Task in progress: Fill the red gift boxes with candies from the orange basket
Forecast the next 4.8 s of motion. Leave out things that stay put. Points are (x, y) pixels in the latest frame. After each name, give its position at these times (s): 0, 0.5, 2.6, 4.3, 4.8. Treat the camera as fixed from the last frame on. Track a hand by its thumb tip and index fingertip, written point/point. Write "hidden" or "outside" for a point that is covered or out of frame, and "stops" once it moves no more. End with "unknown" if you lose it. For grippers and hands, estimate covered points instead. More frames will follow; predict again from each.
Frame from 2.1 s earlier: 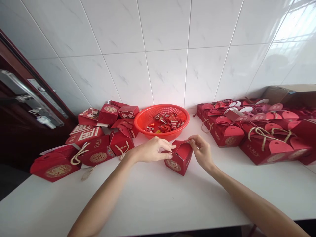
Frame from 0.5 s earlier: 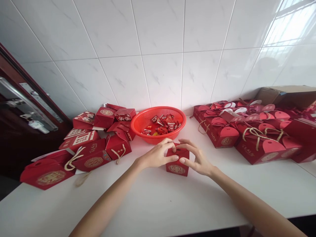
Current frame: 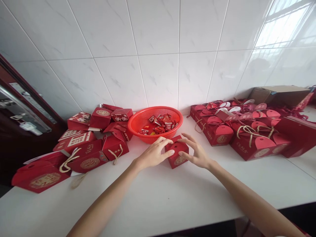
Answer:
red gift box with red cord handles: (42, 174) (42, 174) (42, 174) hidden (167, 158)
left hand: (175, 152)/(174, 145) (177, 148)/(176, 144) (157, 130)/(162, 128) unknown
right hand: (178, 153)/(176, 142) (172, 158)/(174, 143) (210, 141)/(208, 136) (186, 169)/(182, 171) (190, 157)/(186, 148)

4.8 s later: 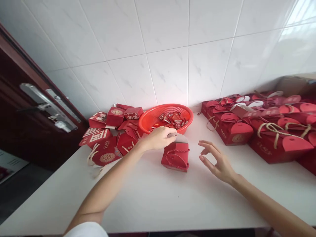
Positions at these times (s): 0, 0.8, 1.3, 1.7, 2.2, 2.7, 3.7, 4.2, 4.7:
red gift box with red cord handles: (176, 155) (180, 156) (177, 157) (179, 159) (181, 161) (181, 159) (173, 156) (170, 156) (169, 157)
left hand: (175, 138)/(174, 142) (173, 144)/(180, 140) (177, 137)/(175, 144) (171, 146)/(178, 141) (169, 161)/(178, 140) (172, 161)/(178, 140) (168, 160)/(164, 148) (162, 150)/(158, 147) (173, 130)/(169, 124)
right hand: (200, 155)/(196, 146) (190, 142)/(184, 140) (180, 155)/(174, 151) (177, 157)/(178, 160) (179, 151)/(179, 159) (180, 151)/(184, 161) (185, 162)/(180, 140) (183, 155)/(179, 135) (174, 112)/(174, 113)

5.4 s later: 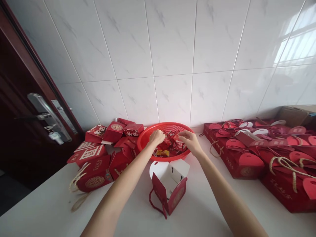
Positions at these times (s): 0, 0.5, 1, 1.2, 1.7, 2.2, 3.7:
bunch of red and white wrapped candies: hidden hidden hidden (181, 143) (177, 132) (190, 130) (188, 133)
left hand: (163, 138)/(164, 139) (162, 131)/(167, 128) (170, 137)/(174, 134) (177, 148)/(181, 144) (177, 130)/(178, 133) (180, 136)/(185, 127) (179, 152)/(181, 152)
right hand: (179, 137)/(178, 136) (179, 137)/(179, 136) (177, 136)/(180, 132) (179, 134)/(181, 130) (182, 131)/(183, 130) (189, 127)/(190, 130) (188, 129)/(191, 132)

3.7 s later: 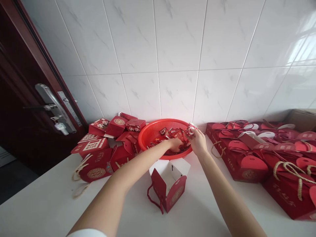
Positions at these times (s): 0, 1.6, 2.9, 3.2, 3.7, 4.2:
bunch of red and white wrapped candies: (190, 131) (185, 131) (187, 129) (177, 132) (177, 136) (170, 151)
small handful of red wrapped candies: hidden (174, 146) (166, 141) (158, 147) (161, 152) (164, 188)
left hand: (180, 150)/(181, 150) (180, 152)/(179, 151) (176, 141)/(171, 144) (167, 143)/(171, 143) (169, 152)/(173, 152) (154, 180)/(157, 176)
right hand: (190, 128)/(193, 131) (185, 128)/(186, 131) (186, 126)/(186, 126) (178, 128)/(177, 129) (177, 132)/(176, 132) (169, 153)/(172, 156)

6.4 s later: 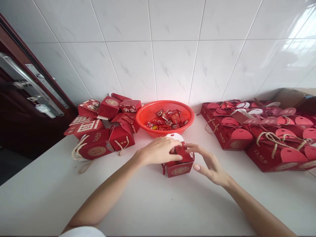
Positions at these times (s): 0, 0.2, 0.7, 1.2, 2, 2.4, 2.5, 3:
red gift box with red cord handles: (179, 160) (178, 160) (179, 159) (179, 160) (181, 160) (182, 158) (179, 158) (185, 155)
left hand: (184, 158)/(180, 155) (176, 146)/(177, 143) (175, 146)/(175, 137) (178, 158)/(177, 149) (182, 144)/(182, 134) (185, 136)/(190, 120) (186, 140)/(190, 119) (190, 150)/(184, 127)
right hand: (191, 166)/(185, 153) (189, 160)/(186, 154) (186, 153)/(186, 142) (192, 145)/(192, 145) (184, 148)/(180, 148) (180, 138)/(181, 128) (178, 139)/(180, 125) (187, 133)/(186, 125)

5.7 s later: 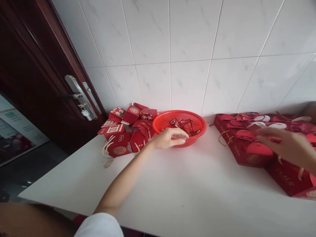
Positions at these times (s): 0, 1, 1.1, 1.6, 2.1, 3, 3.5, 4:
red gift box with tan rope handles: (140, 139) (156, 151) (168, 163) (191, 171) (181, 174) (185, 167) (182, 169) (187, 168)
left hand: (186, 142)/(189, 139) (150, 136)/(156, 134) (162, 138)/(167, 139) (188, 148)/(194, 152) (191, 160)/(192, 158) (175, 150)/(186, 147) (171, 172)/(179, 147) (180, 171)/(179, 144)
right hand: (255, 134)/(256, 136) (195, 173)/(190, 173) (196, 168)/(191, 164) (198, 169)/(194, 159) (185, 178)/(181, 173) (203, 163)/(202, 157) (199, 164)/(196, 161) (198, 160)/(195, 156)

